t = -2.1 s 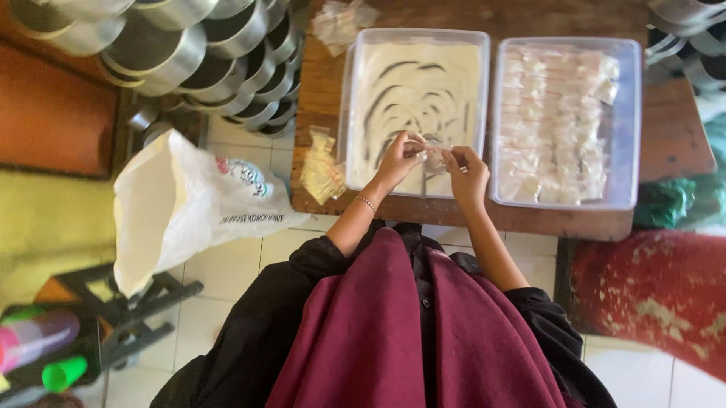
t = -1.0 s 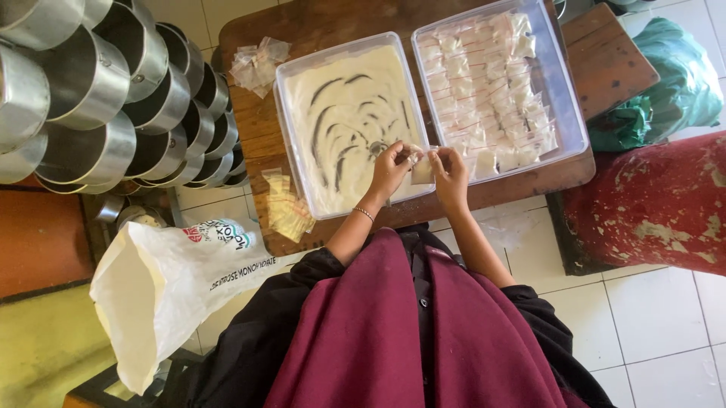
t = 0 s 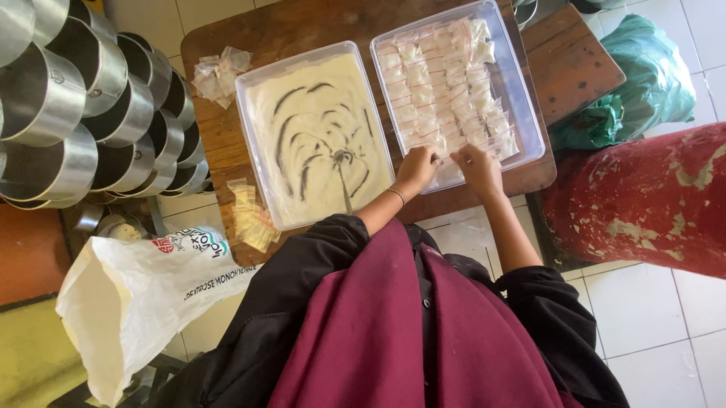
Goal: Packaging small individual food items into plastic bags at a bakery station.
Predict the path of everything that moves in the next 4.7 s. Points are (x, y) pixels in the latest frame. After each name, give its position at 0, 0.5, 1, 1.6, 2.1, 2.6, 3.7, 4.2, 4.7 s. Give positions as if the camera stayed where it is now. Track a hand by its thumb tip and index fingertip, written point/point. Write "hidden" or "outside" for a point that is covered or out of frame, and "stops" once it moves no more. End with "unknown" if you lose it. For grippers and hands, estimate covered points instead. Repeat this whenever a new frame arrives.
small clear zip bag: (448, 170) (441, 184) stops
small clear zip bag: hidden hidden hidden hidden hidden (242, 229) (216, 229) (234, 207) (304, 191)
left hand: (442, 161)/(436, 161) (430, 157)/(427, 149) (334, 165)/(330, 162) (227, 257)/(224, 258) (230, 253)/(224, 242) (241, 246)/(230, 237) (221, 222)/(225, 219) (246, 200)/(248, 198) (304, 187)/(305, 184)
right hand: (454, 154)/(463, 153) (446, 178)/(458, 163) (358, 163)/(359, 151) (252, 234)/(251, 233) (238, 230)/(230, 218) (249, 225)/(238, 214) (210, 236)/(202, 232) (234, 218)/(229, 209) (307, 190)/(306, 188)

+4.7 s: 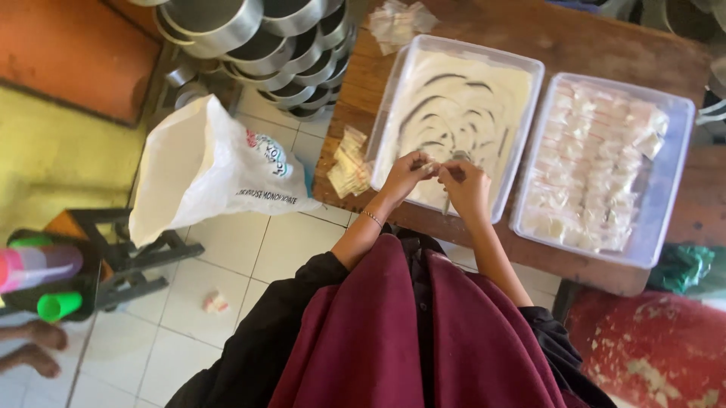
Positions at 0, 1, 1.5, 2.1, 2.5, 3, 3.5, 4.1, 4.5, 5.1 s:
metal spoon: (456, 178) (456, 178) (465, 167) (519, 127) (479, 111) (443, 127) (469, 134) (457, 128) (446, 121) (429, 119)
small clear zip bag: (433, 168) (434, 171) (407, 149) (402, 158) (393, 152) (387, 143) (407, 135) (419, 133) (424, 129) (425, 124)
left hand: (432, 165)/(433, 163) (429, 173)/(435, 166) (400, 148)/(411, 138) (406, 154)/(400, 154) (396, 149)/(393, 150) (391, 136)/(388, 138) (411, 131)/(406, 132) (421, 128)/(416, 129) (425, 126)/(420, 127) (427, 126)/(423, 128)
right hand: (443, 169)/(442, 166) (452, 182)/(448, 177) (465, 177)/(463, 168) (520, 130)/(518, 126) (502, 115)/(492, 113) (467, 123)/(455, 124) (511, 127)/(496, 132) (506, 110)/(492, 119) (467, 96)/(460, 109) (432, 113)/(434, 113)

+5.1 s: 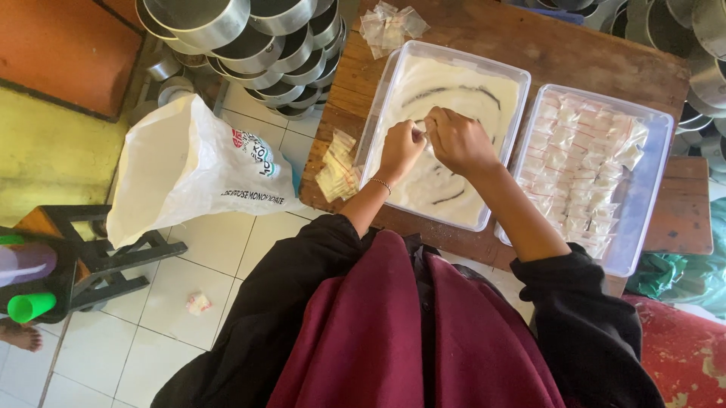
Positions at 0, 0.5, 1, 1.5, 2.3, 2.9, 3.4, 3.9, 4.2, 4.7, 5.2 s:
metal spoon: (424, 127) (465, 103) (478, 95) (435, 103) (463, 127) (457, 137) (439, 137) (412, 136) (422, 143) (443, 198) (443, 198)
small clear zip bag: (420, 133) (415, 145) (409, 151) (400, 146) (406, 149) (407, 147) (405, 150) (406, 141) (410, 148) (408, 142) (422, 152)
left hand: (422, 134)/(418, 136) (413, 138)/(408, 139) (407, 142)/(401, 142) (400, 141)/(396, 139) (404, 143)/(400, 142) (407, 139)/(399, 141) (405, 141)/(398, 143) (413, 143)/(406, 143) (407, 140)/(402, 141) (410, 136)/(405, 135) (424, 144)/(415, 145)
right hand: (428, 123)/(429, 124) (480, 106)/(472, 110) (501, 103)/(490, 100) (460, 104)/(447, 103) (510, 122)/(491, 126) (509, 121)/(489, 132) (481, 115)/(464, 129) (414, 133)/(419, 136) (431, 136)/(431, 140) (443, 204)/(440, 202) (429, 182)/(443, 166)

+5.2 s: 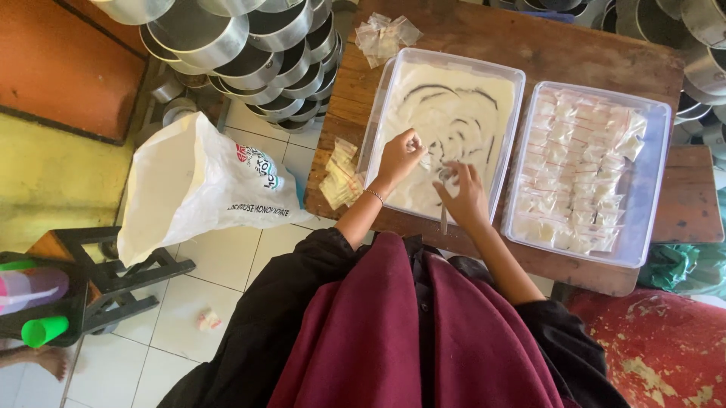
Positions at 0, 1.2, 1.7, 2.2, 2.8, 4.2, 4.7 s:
small clear zip bag: (424, 155) (441, 169) (456, 181) (470, 191) (494, 208) (574, 119) (578, 116)
left hand: (426, 148)/(417, 149) (438, 158)/(439, 157) (454, 165)/(455, 162) (473, 177)/(471, 178) (497, 194)/(499, 191) (564, 134)/(577, 110) (556, 131)/(577, 111)
right hand: (433, 185)/(445, 168) (456, 161)/(456, 162) (473, 168)/(472, 169) (485, 183)/(485, 184) (509, 206)/(505, 205) (579, 117)/(577, 117) (576, 121)/(589, 113)

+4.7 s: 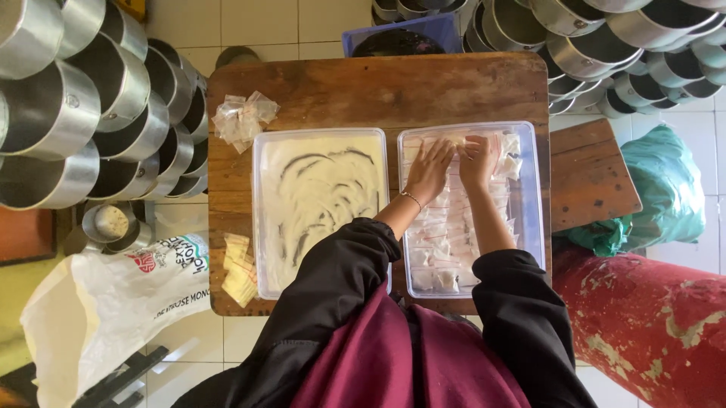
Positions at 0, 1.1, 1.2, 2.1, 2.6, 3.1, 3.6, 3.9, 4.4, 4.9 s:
small clear zip bag: hidden hidden hidden hidden (218, 277) (205, 282) (203, 271) (231, 263) (282, 256) (308, 259)
left hand: (439, 169)/(452, 143) (239, 246)/(237, 237) (219, 264)/(215, 259) (223, 295)/(210, 280) (218, 298)/(211, 290) (196, 300)/(184, 299) (212, 283)/(198, 274) (226, 268)/(222, 263) (277, 255)/(281, 254) (303, 260)/(299, 260)
right hand: (459, 148)/(469, 138) (271, 243)/(263, 237) (252, 256)/(245, 252) (225, 287)/(216, 268) (229, 277)/(219, 263) (211, 273)/(216, 267) (210, 264)/(216, 263) (232, 254)/(233, 252) (289, 248)/(290, 246) (309, 255)/(314, 254)

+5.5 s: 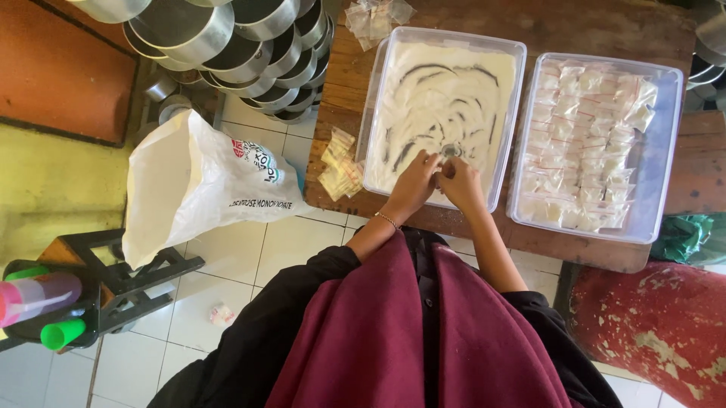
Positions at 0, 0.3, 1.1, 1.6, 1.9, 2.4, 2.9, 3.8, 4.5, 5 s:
metal spoon: (448, 162) (448, 162) (468, 153) (461, 103) (419, 138) (427, 165) (475, 155) (460, 136) (438, 136) (468, 148)
small clear zip bag: (439, 168) (425, 158) (388, 159) (383, 171) (369, 169) (378, 151) (400, 147) (423, 145) (431, 142) (406, 132)
left hand: (435, 177)/(438, 158) (432, 164)/(428, 160) (388, 157)/(390, 151) (375, 167)/(380, 160) (366, 162)/(365, 159) (372, 147)/(375, 141) (396, 143)/(396, 143) (420, 144)/(421, 144) (427, 143)/(423, 140) (399, 124)/(396, 126)
right hand: (440, 174)/(445, 176) (440, 172)/(450, 168) (480, 156)/(478, 152) (483, 106)/(472, 102) (444, 129)/(433, 131) (456, 149)/(441, 159) (519, 147)/(503, 152) (502, 116)/(486, 126) (441, 139)/(440, 135) (498, 150)/(487, 151)

